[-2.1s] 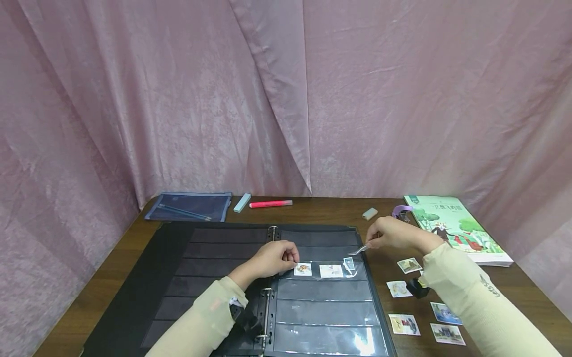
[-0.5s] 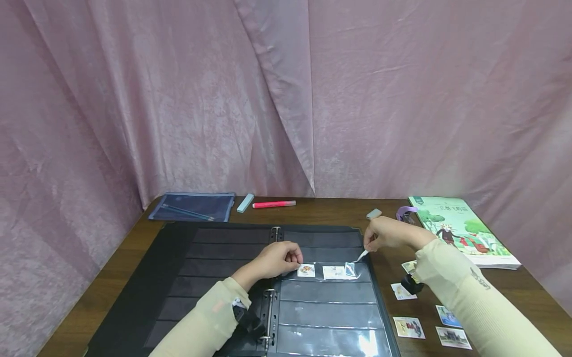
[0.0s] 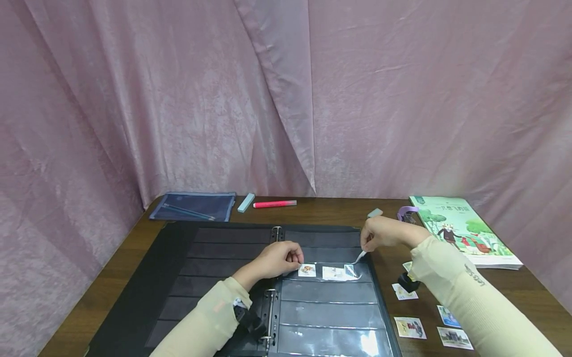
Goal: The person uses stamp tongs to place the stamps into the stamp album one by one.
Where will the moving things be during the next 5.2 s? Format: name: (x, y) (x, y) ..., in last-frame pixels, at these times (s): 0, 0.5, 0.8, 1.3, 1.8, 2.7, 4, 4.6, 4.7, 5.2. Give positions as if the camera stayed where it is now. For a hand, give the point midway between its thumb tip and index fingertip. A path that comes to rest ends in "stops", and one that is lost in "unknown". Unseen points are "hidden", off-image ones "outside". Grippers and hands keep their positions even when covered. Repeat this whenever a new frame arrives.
metal stamp tongs: (361, 255) (362, 253) (369, 251) (387, 255) (408, 270) (431, 285) (421, 294) (416, 296) (416, 296) (424, 291)
white stamp with pale illustration: (404, 292) (404, 292) (404, 292) (404, 292) (404, 292) (404, 292) (396, 300) (398, 302) (397, 302) (403, 296)
left hand: (297, 263) (299, 263) (299, 269) (305, 283) (302, 286) (298, 288) stops
right hand: (363, 249) (367, 248) (374, 247) (393, 252) (415, 268) (437, 282) (426, 290) (421, 293) (421, 293) (428, 287)

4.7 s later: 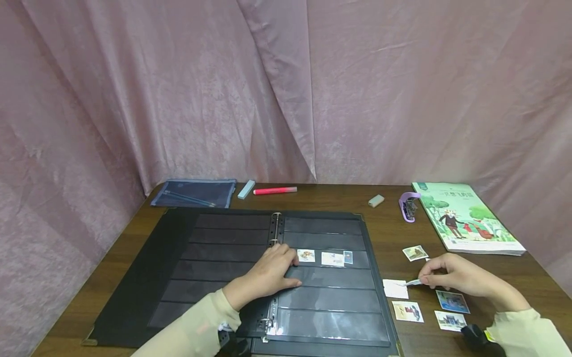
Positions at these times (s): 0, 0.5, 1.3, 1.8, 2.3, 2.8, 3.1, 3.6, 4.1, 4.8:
metal stamp tongs: (414, 283) (422, 277) (396, 259) (371, 254) (361, 256) (351, 253) (343, 251) (332, 254) (326, 259) (325, 267)
white stamp with pale illustration: (395, 289) (401, 282) (377, 265) (353, 262) (343, 263) (333, 260) (327, 257) (315, 260) (311, 266) (309, 276)
right hand: (419, 280) (427, 274) (400, 256) (375, 253) (365, 253) (355, 251) (348, 248) (335, 252) (331, 257) (329, 264)

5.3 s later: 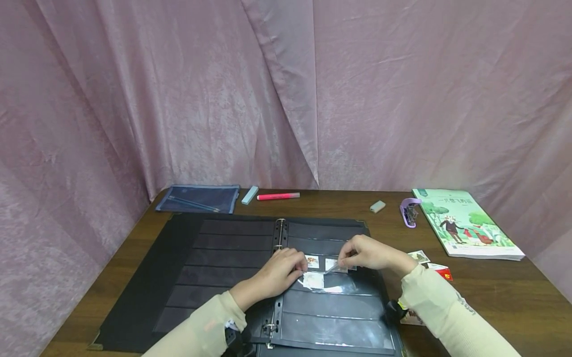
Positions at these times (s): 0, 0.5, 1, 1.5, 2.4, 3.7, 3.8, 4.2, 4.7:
metal stamp tongs: (334, 268) (339, 263) (362, 254) (389, 253) (434, 251) (438, 254) (438, 254) (439, 252) (441, 246)
right hand: (337, 264) (342, 260) (366, 252) (394, 251) (438, 249) (442, 251) (442, 251) (443, 250) (445, 244)

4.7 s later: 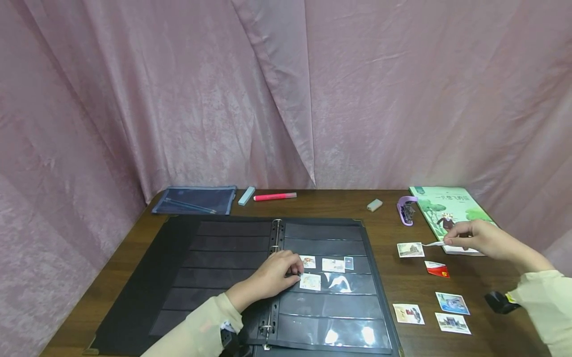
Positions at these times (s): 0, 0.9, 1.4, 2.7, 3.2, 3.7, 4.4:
metal stamp tongs: (437, 244) (409, 244) (381, 250) (359, 262) (359, 269) (359, 272) (378, 258)
stamp with olive-brown landscape: (410, 250) (382, 253) (355, 259) (335, 271) (336, 278) stops
right hand: (441, 242) (412, 242) (384, 248) (360, 260) (360, 265) (361, 267) (384, 254)

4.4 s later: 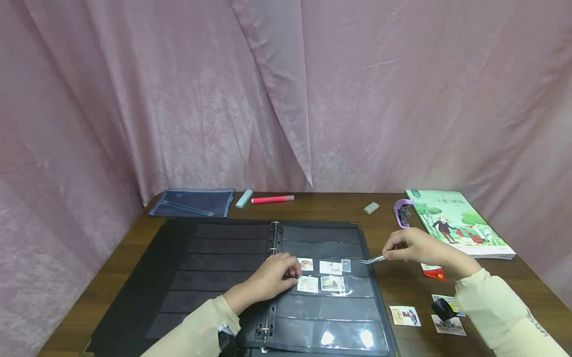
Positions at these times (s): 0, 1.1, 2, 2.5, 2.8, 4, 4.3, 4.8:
metal stamp tongs: (375, 260) (438, 259) (459, 273) (457, 272) (457, 268) (422, 254) (406, 254) (385, 259)
red and white stamp: (433, 272) (433, 272) (433, 272) (433, 271) (432, 268) (398, 258) (383, 259) (362, 262)
right hand: (381, 256) (446, 256) (467, 272) (462, 271) (463, 266) (426, 253) (409, 252) (388, 256)

